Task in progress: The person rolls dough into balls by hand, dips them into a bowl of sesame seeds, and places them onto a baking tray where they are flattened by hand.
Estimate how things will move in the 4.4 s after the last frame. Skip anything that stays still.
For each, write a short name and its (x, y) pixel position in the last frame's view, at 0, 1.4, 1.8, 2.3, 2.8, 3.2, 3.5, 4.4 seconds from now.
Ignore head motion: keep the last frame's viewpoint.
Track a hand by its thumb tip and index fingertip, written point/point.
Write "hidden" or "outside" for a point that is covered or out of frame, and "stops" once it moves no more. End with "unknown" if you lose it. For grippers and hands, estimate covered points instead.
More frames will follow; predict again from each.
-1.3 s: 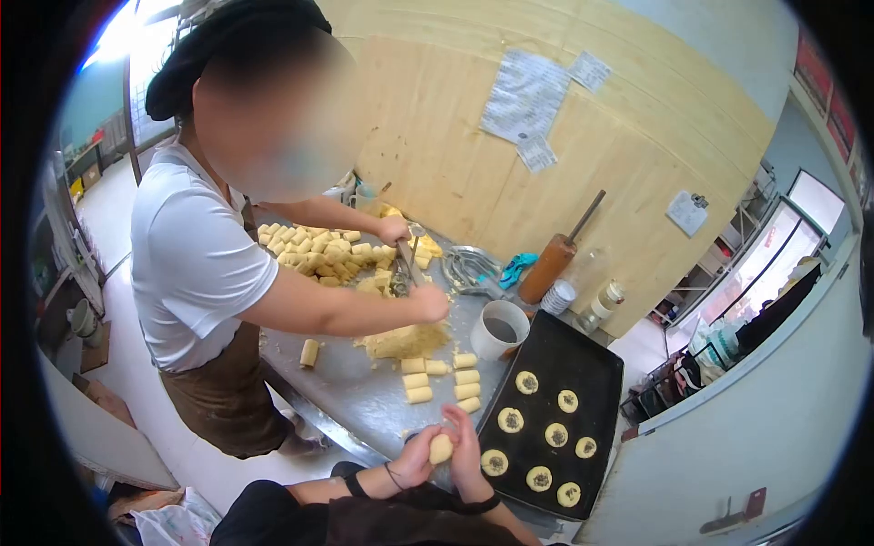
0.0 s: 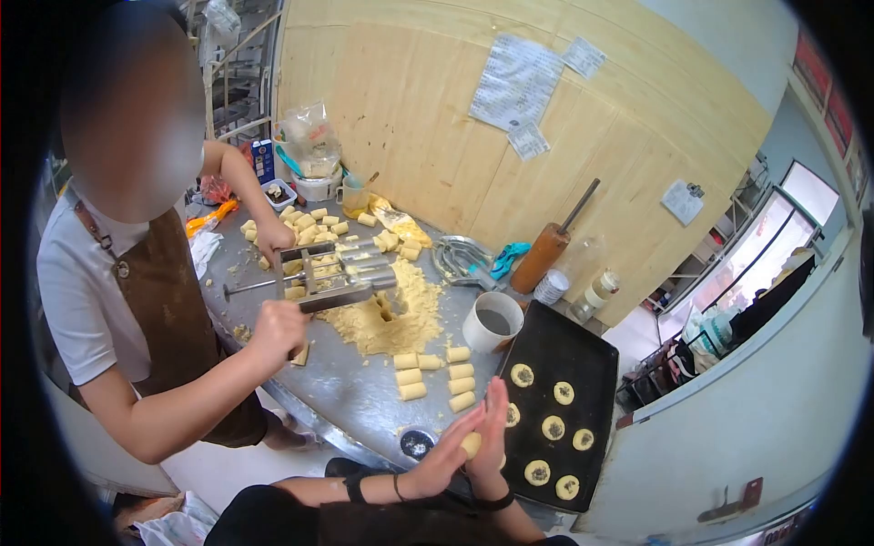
yellow dough piece: (470, 445) (436, 445) (437, 441) (439, 443) (449, 445) (422, 433) (479, 430) (609, 406)
left hand: (464, 443)/(474, 407) (431, 401)/(448, 373) (426, 397)/(444, 373) (435, 397)/(454, 381) (446, 445)/(453, 435) (419, 440)/(428, 428) (425, 443)/(432, 436) (436, 434)/(436, 409)
right hand: (493, 419)/(495, 384) (439, 471)/(446, 418) (443, 474)/(447, 419) (442, 475)/(447, 424) (480, 430)/(490, 406) (505, 435)/(513, 415) (501, 434)/(510, 414) (604, 409)/(612, 401)

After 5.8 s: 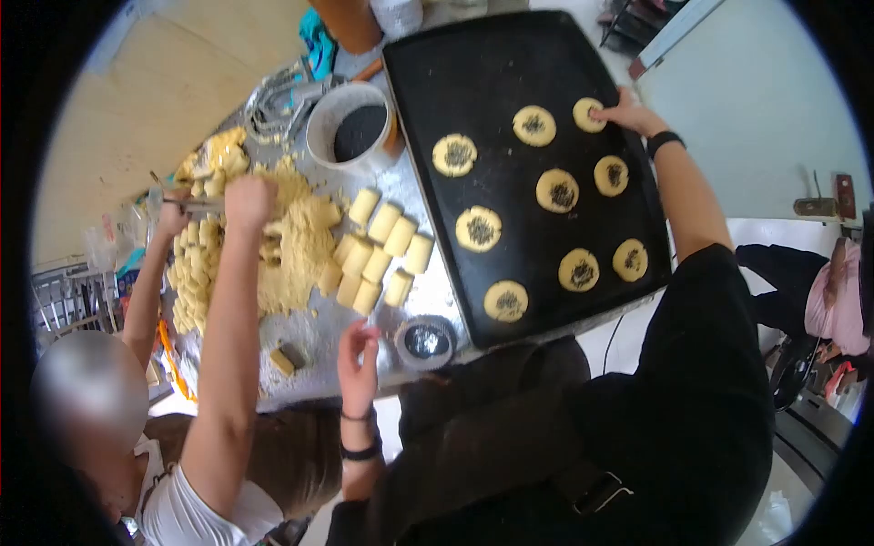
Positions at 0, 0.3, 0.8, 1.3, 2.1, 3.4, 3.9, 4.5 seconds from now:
yellow dough piece: (399, 288) (399, 288) (399, 280) (405, 375) (473, 406) (536, 385) (550, 383) (525, 401)
thin black cable: (610, 341) (610, 341) (610, 341) (610, 341) (610, 341) (668, 324) (646, 315) outside
left hand: (371, 340)/(364, 323) (408, 310)/(403, 283) (413, 297)/(408, 286) (373, 357)/(401, 341) (447, 359)/(478, 363) (522, 369)/(541, 376) (538, 362)/(554, 371) (491, 386)/(524, 394)
right hand: (589, 114)/(613, 84) (591, 107)/(610, 85) (633, 123)/(651, 75) (384, 409)/(366, 368) (476, 424)/(456, 388) (656, 294)/(656, 303) (661, 309)/(666, 309) unknown

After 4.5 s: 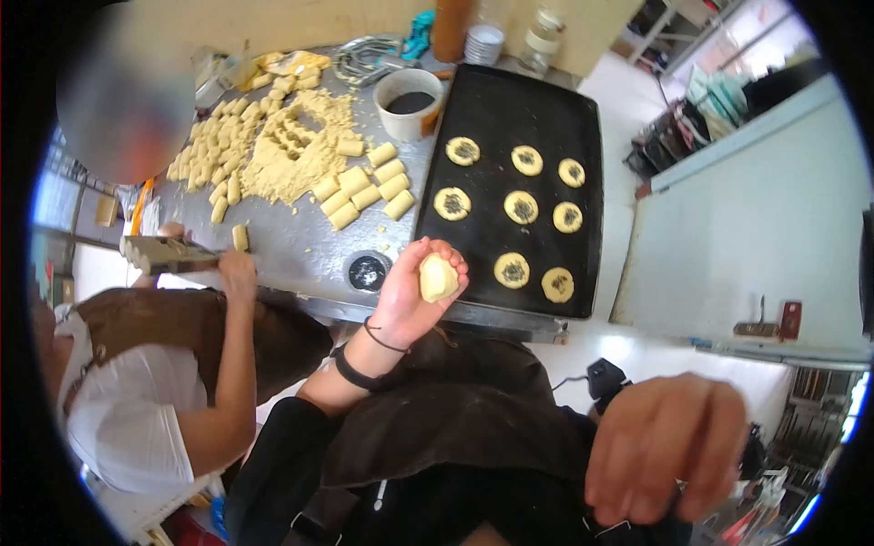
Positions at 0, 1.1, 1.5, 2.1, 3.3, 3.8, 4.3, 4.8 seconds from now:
yellow dough piece: (437, 278) (260, 280) (235, 289) (233, 297) (363, 263) (428, 108) (471, 105) (471, 108)
left hand: (422, 238)/(441, 258) (225, 310)/(245, 229) (196, 315)/(217, 241) (187, 260)/(214, 215) (360, 259)/(366, 239) (300, 245)/(315, 244) (294, 256)/(302, 257) (309, 240)/(316, 243)
right hand: (712, 497)/(683, 502) (206, 269)/(238, 176) (218, 283)/(192, 212) (222, 344)/(202, 289) (359, 278)/(349, 242) (412, 115)/(425, 94) (461, 112)/(473, 97) (451, 115)/(461, 85)

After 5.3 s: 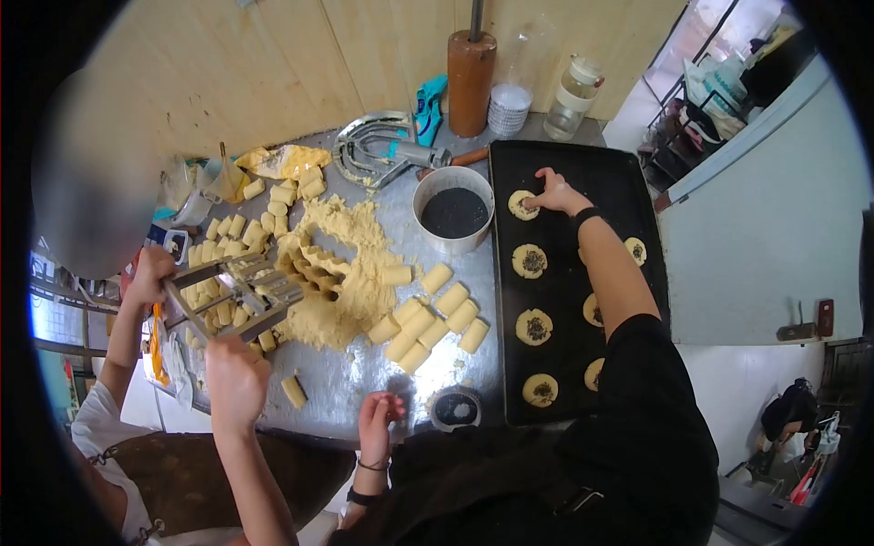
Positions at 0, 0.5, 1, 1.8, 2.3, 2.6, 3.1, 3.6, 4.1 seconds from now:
yellow dough piece: (384, 329) (384, 329) (371, 348) (407, 444) hidden hidden hidden outside outside
left hand: (383, 400)/(390, 397) (391, 363)/(379, 343) (376, 354)/(360, 345) (389, 442)/(395, 432) (404, 440)/(426, 420) (415, 436)/(441, 415) (399, 523)/(385, 453) outside/(583, 533) outside
right hand: (524, 206)/(538, 175) (524, 188)/(541, 157) (619, 402)/(666, 277) (388, 469)/(376, 432) (404, 468)/(392, 441) (417, 467)/(401, 439) outside/(420, 545) outside outside

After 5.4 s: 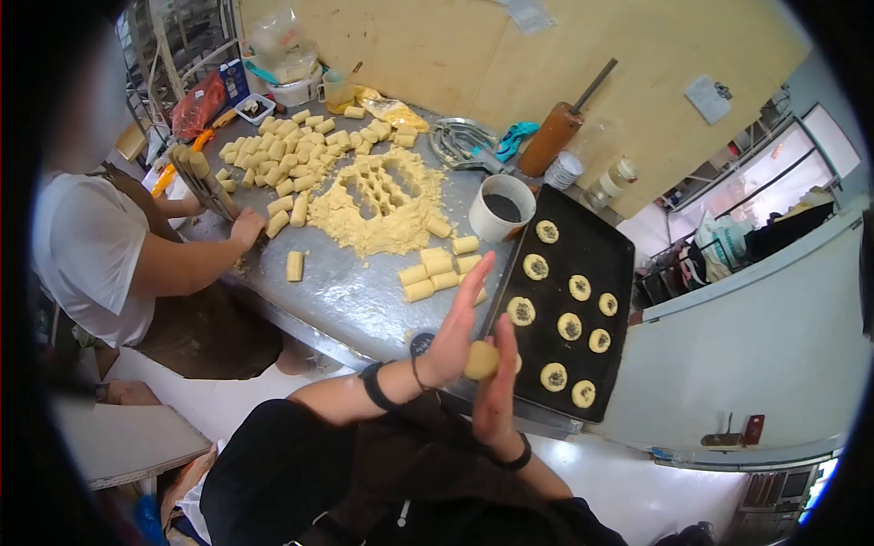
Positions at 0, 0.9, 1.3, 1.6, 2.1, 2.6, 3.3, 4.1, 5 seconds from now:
yellow dough piece: (479, 360) (424, 323) (438, 345) (443, 341) (437, 351) (459, 347) (597, 261) hidden (587, 253)
left hand: (487, 311)/(493, 264) (432, 324)/(437, 315) (435, 329)/(450, 330) (440, 332)/(451, 326) (433, 357)/(446, 345) (455, 344)/(467, 324) (428, 308)/(439, 312) (443, 298)/(448, 303) (411, 273)/(408, 264)
right hand: (517, 367)/(528, 305) (509, 307)/(516, 276) (491, 342)/(505, 315) (450, 354)/(457, 331) (479, 354)/(488, 334) (465, 359)/(475, 327) (588, 264)/(600, 252) (575, 233)/(591, 222) (586, 255)/(601, 247)

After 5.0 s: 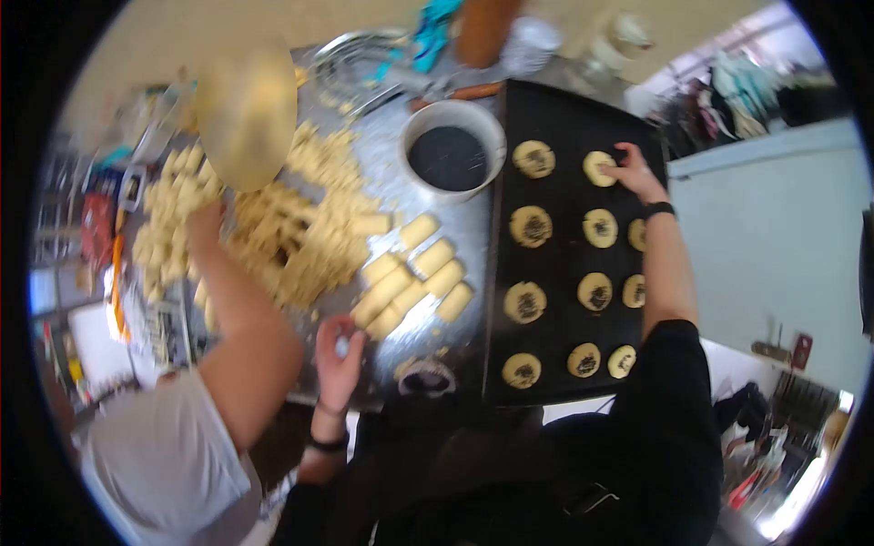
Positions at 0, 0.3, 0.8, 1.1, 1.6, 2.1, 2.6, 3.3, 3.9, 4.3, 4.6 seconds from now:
yellow dough piece: (369, 308) (369, 308) (370, 320) (384, 379) (455, 444) (434, 423) (445, 436) outside outside outside outside
left hand: (358, 337)/(350, 323) (384, 323)/(361, 293) (381, 328)/(367, 313) (402, 392)/(390, 369) (399, 419)/(435, 408) (414, 388)/(441, 382) (428, 406)/(453, 410) outside outside outside outside
right hand: (599, 169)/(617, 147) (619, 150)/(634, 135) (620, 340)/(643, 288) (473, 491)/(486, 459) (426, 475)/(422, 461) (422, 444)/(407, 424) (452, 460)/(432, 421) outside outside outside outside

